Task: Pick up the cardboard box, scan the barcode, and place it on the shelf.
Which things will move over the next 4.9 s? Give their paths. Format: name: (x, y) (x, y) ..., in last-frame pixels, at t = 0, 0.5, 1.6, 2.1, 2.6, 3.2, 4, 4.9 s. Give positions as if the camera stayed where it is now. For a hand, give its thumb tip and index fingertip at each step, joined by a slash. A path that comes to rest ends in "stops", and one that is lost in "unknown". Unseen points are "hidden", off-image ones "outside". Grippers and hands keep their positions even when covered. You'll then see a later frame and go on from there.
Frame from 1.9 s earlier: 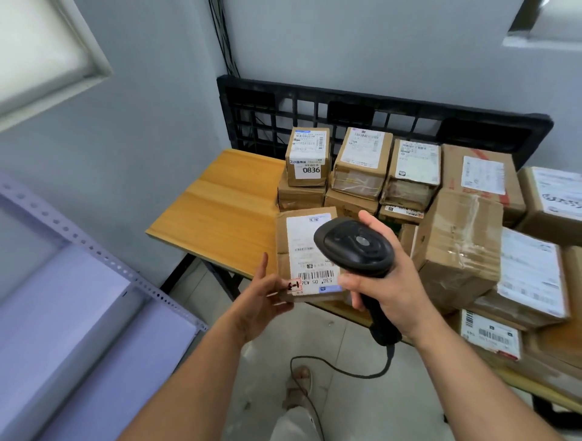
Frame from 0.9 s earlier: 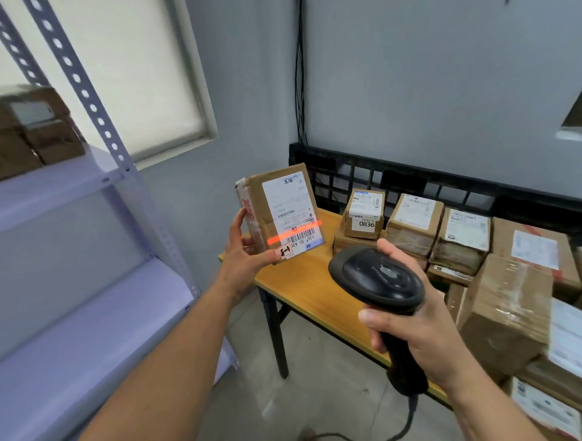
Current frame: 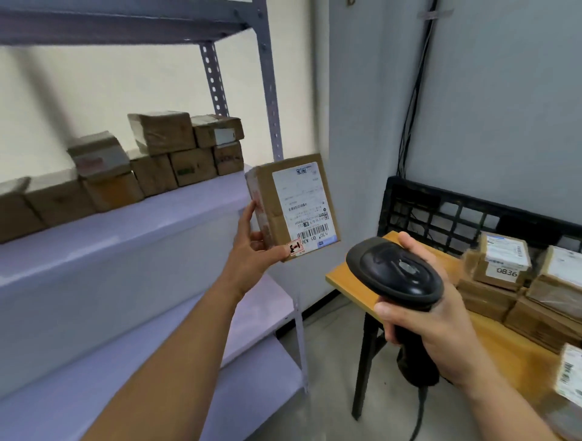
black handheld barcode scanner: (400, 289) (183, 265) (128, 239) (142, 248) (307, 314) outside outside outside
cardboard box with red-printed white tape: (293, 207) (108, 171) (59, 158) (47, 157) stops
left hand: (292, 249)/(256, 200) (73, 222)/(23, 178) (24, 163)/outside (43, 167)/outside (242, 281)/(214, 254) (512, 371)/(463, 313) outside outside
right hand: (377, 319)/(395, 234) (170, 294)/(171, 219) (124, 264)/(117, 199) (127, 274)/(138, 204) (281, 347)/(301, 254) outside outside outside

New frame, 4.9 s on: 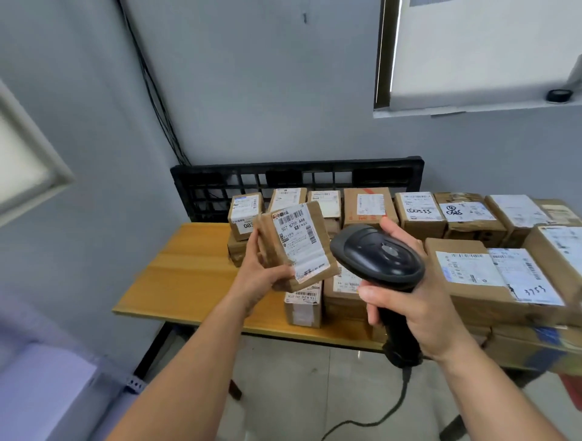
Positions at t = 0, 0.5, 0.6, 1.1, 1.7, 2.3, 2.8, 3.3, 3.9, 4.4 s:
black handheld barcode scanner: (384, 275) (349, 304) (344, 307) (263, 322) outside outside hidden hidden hidden hidden
clear-taped cardboard box with shipping label: (296, 246) (251, 283) (243, 287) (151, 321) outside hidden hidden hidden hidden hidden
left hand: (294, 275)/(261, 228) (258, 299)/(220, 243) (252, 302)/(212, 245) (191, 323)/(143, 268) outside unknown
right hand: (353, 293)/(379, 218) (324, 338)/(334, 241) (315, 344)/(329, 239) (235, 367)/(243, 254) outside outside unknown

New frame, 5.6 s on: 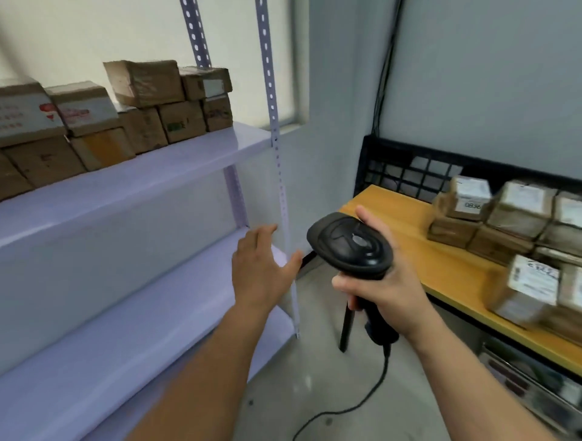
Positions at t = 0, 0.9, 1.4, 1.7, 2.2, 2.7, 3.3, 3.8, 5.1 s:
black handheld barcode scanner: (356, 258) outside outside (576, 309) outside outside outside (409, 259) (59, 216)
small cardboard box marked 3753: (525, 290) (525, 290) (531, 284) (520, 290) (537, 265) (506, 202) (420, 194) (253, 181) outside
left hand: (301, 250)/(275, 229) (502, 250)/(482, 228) (523, 266)/(502, 258) (517, 290)/(497, 268) (544, 299)/(506, 243) (515, 246)/(459, 177) (432, 238)/(376, 166) (270, 224)/(207, 160) outside
right hand: (329, 287)/(352, 209) (570, 278)/outside (568, 294)/outside (546, 315)/outside (568, 303)/outside outside outside/(581, 223) (388, 300)/(391, 197) (60, 251)/(30, 167)

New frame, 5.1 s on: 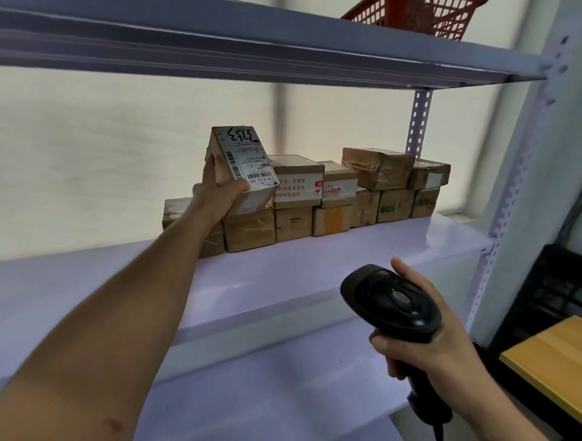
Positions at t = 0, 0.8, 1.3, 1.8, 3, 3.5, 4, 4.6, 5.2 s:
black handheld barcode scanner: (397, 319) (409, 316) (532, 362) outside outside outside outside outside outside
small cardboard box marked 3753: (242, 169) (246, 183) stops
left hand: (249, 181)/(215, 149) (246, 189)/(230, 158) (311, 226)/(282, 189) outside/(570, 383) outside outside outside outside outside
right hand: (374, 351)/(390, 265) (388, 348)/(404, 262) (490, 390)/(524, 291) outside outside outside outside outside outside

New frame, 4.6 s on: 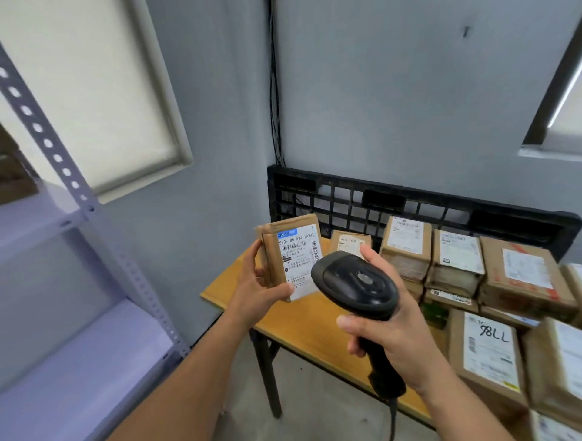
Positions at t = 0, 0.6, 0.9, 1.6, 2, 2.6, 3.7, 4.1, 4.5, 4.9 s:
black handheld barcode scanner: (362, 300) (270, 418) outside outside outside outside hidden outside outside outside
small cardboard box marked 0836: (292, 256) (185, 329) (122, 343) (44, 364) outside hidden hidden hidden hidden hidden
left hand: (295, 289)/(264, 240) (197, 372)/(152, 299) (139, 381)/(91, 314) (75, 399)/(15, 334) (14, 422)/outside unknown
right hand: (332, 332)/(359, 247) outside/(266, 316) outside/(165, 341) outside/(90, 359) outside/(19, 382) outside unknown

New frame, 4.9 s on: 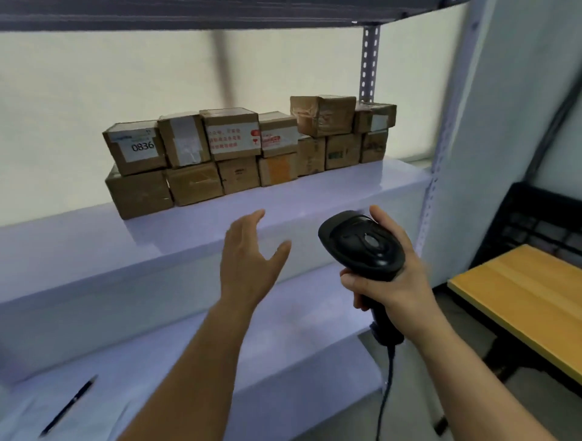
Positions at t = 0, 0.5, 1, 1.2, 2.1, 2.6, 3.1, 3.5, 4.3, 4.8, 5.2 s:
black handheld barcode scanner: (367, 258) outside outside outside outside outside outside outside outside outside outside
left hand: (286, 241)/(262, 213) (521, 336)/(482, 287) outside outside outside outside outside outside outside outside outside/(535, 261)
right hand: (343, 280)/(368, 208) outside outside outside outside outside outside outside outside outside outside

